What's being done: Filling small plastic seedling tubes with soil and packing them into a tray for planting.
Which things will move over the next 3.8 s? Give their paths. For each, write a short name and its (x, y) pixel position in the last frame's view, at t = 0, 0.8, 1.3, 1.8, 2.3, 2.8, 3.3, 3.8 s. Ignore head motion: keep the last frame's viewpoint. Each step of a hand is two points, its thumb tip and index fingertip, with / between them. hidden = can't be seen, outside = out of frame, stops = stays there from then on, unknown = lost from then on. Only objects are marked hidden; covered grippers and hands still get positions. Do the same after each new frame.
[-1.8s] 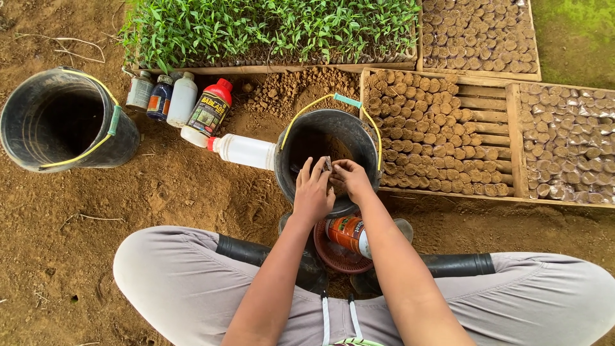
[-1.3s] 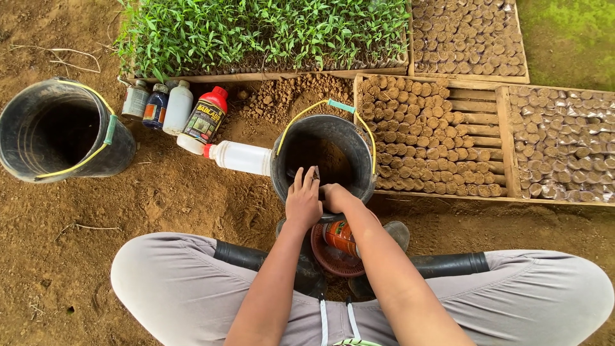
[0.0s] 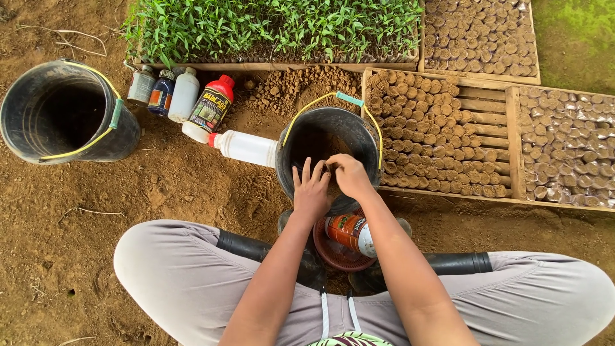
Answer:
small plastic seedling tube: (327, 169) (339, 166) (324, 166) (327, 167) (327, 171) (329, 174) (329, 172) (326, 169)
left hand: (326, 195)/(327, 177) (341, 183)/(325, 154) (330, 174)/(322, 155) (331, 172)/(329, 160) (337, 172)/(334, 159) (340, 177)/(334, 162) (339, 177)/(332, 161) (336, 173)/(329, 158)
right hand: (342, 169)/(327, 161) (343, 164)/(341, 158) (332, 169)/(329, 168) (334, 171)/(331, 168) (337, 165)/(326, 173) (340, 163)/(335, 178) (341, 160)/(336, 179) (353, 153)/(339, 157)

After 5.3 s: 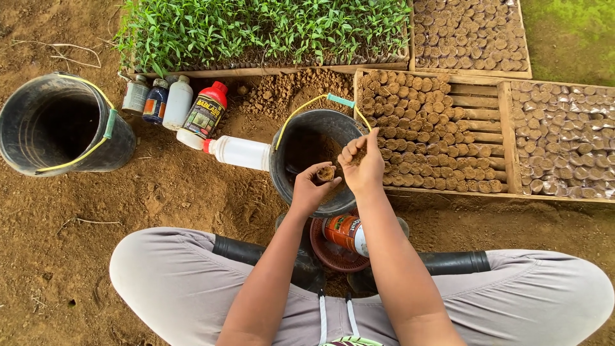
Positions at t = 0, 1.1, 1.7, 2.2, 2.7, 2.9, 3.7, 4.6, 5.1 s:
left hand: (337, 181)/(329, 164) (334, 181)/(334, 166) (339, 179)/(333, 161) (337, 180)/(332, 164) (334, 180)/(334, 167) (331, 178)/(331, 164) (337, 182)/(335, 166) (321, 165)/(321, 161) (325, 168)/(319, 160)
right hand: (381, 130)/(362, 146) (360, 133)/(348, 159) (341, 138)/(327, 150) (330, 162)/(328, 151) (321, 168)/(326, 152) (319, 170)/(324, 153) (323, 166)/(326, 153) (314, 192)/(321, 190) (320, 188)/(324, 188)

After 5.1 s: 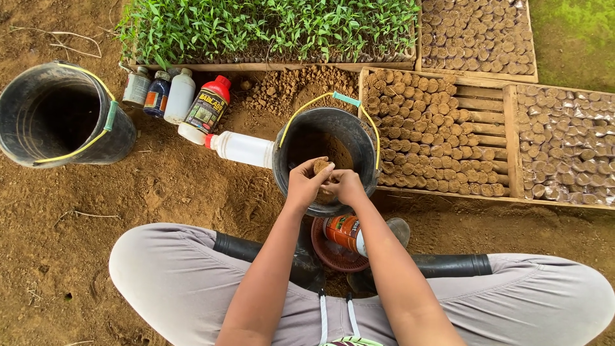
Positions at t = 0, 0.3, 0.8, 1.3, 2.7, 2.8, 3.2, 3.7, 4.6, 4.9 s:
small plastic seedling tube: (322, 169) (324, 170) (330, 173) (331, 174) (329, 175) (330, 173) (328, 170) (331, 175) (405, 175) (457, 173)
left hand: (331, 167)/(325, 158) (323, 161)/(324, 157) (326, 157)/(336, 159) (319, 155)/(337, 160) (325, 163)/(333, 162) (327, 165)/(332, 164) (331, 166)/(330, 163) (320, 153)/(328, 152) (387, 169)/(370, 162) (382, 198)/(358, 174)
right hand: (324, 186)/(327, 187) (348, 158)/(344, 162) (360, 129)/(353, 155) (344, 139)/(332, 149) (336, 159)/(331, 153) (337, 156)/(333, 150) (344, 154)/(339, 147) (338, 190)/(329, 163) (402, 181)/(403, 176) (451, 177)/(453, 173)

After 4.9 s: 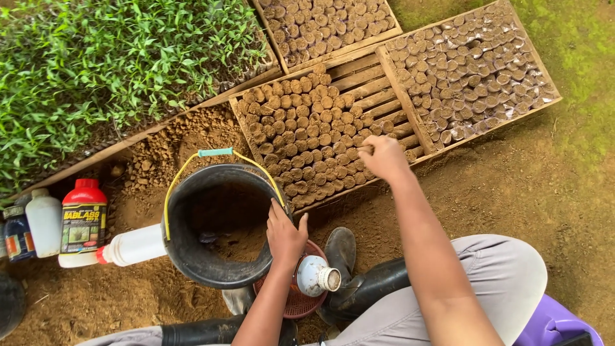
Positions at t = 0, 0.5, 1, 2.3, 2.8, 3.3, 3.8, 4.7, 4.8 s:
small plastic seedling tube: (366, 151) (409, 135) (377, 108) (381, 113) hidden hidden hidden hidden hidden
left hand: (305, 215)/(273, 201) (298, 214)/(269, 202) (299, 213)/(269, 200) (298, 213)/(266, 200) (288, 214)/(274, 209) (261, 236)/(259, 240) (261, 235)/(258, 238) (229, 213)/(222, 208) (228, 215)/(221, 209)
right hand: (362, 158)/(363, 151) (404, 139)/(408, 132) (374, 110)/(375, 109) (372, 106)/(378, 110) (281, 145)/(269, 147) (239, 209)/(243, 209) (244, 206)/(247, 204) (244, 215)/(240, 207) (242, 210)/(238, 202)

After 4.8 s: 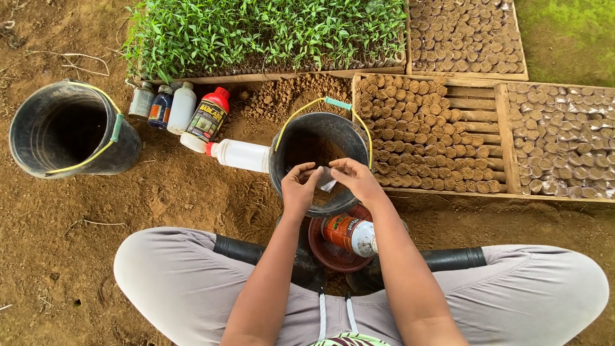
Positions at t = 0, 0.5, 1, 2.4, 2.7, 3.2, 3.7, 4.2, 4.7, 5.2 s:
small plastic seedling tube: (327, 180) (330, 171) (339, 162) (333, 164) (318, 165) (307, 168) stops
left hand: (319, 170)/(313, 164) (329, 174)/(319, 163) (343, 180)/(331, 166) (348, 194)/(338, 171) (328, 188)/(321, 173) (313, 188)/(311, 176) (316, 192)/(311, 177) stops
right hand: (333, 171)/(330, 165) (335, 165)/(339, 154) (347, 157)/(350, 150) (341, 162)/(343, 158) (329, 180)/(326, 175) (325, 183)/(329, 172) (323, 200)/(325, 185) (325, 173)/(323, 164) (315, 164)/(310, 159) (315, 182)/(325, 171)

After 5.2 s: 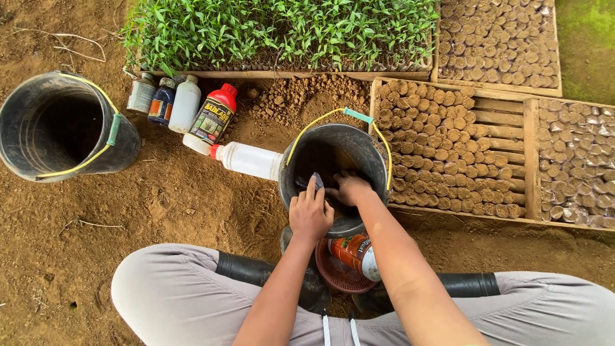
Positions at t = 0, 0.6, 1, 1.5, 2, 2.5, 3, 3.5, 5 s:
small plastic seedling tube: (317, 181) (323, 179) (327, 184) (332, 184) (340, 192) (343, 192) (343, 191) (345, 184) (331, 183)
left hand: (324, 203)/(321, 190) (328, 201)/(325, 187) (335, 203)/(329, 192) (336, 207)/(332, 195) (342, 208)/(342, 200) (345, 207)/(343, 201) (346, 206)/(343, 202) (347, 202)/(343, 198) (334, 189)/(332, 171)
right hand: (326, 188)/(336, 176) (344, 207)/(332, 196) (348, 180)/(348, 175) (365, 166)/(356, 171) (387, 163)/(363, 179) (384, 162)/(366, 180) (374, 163)/(362, 185) (356, 173)/(352, 175) (335, 195)/(335, 185)

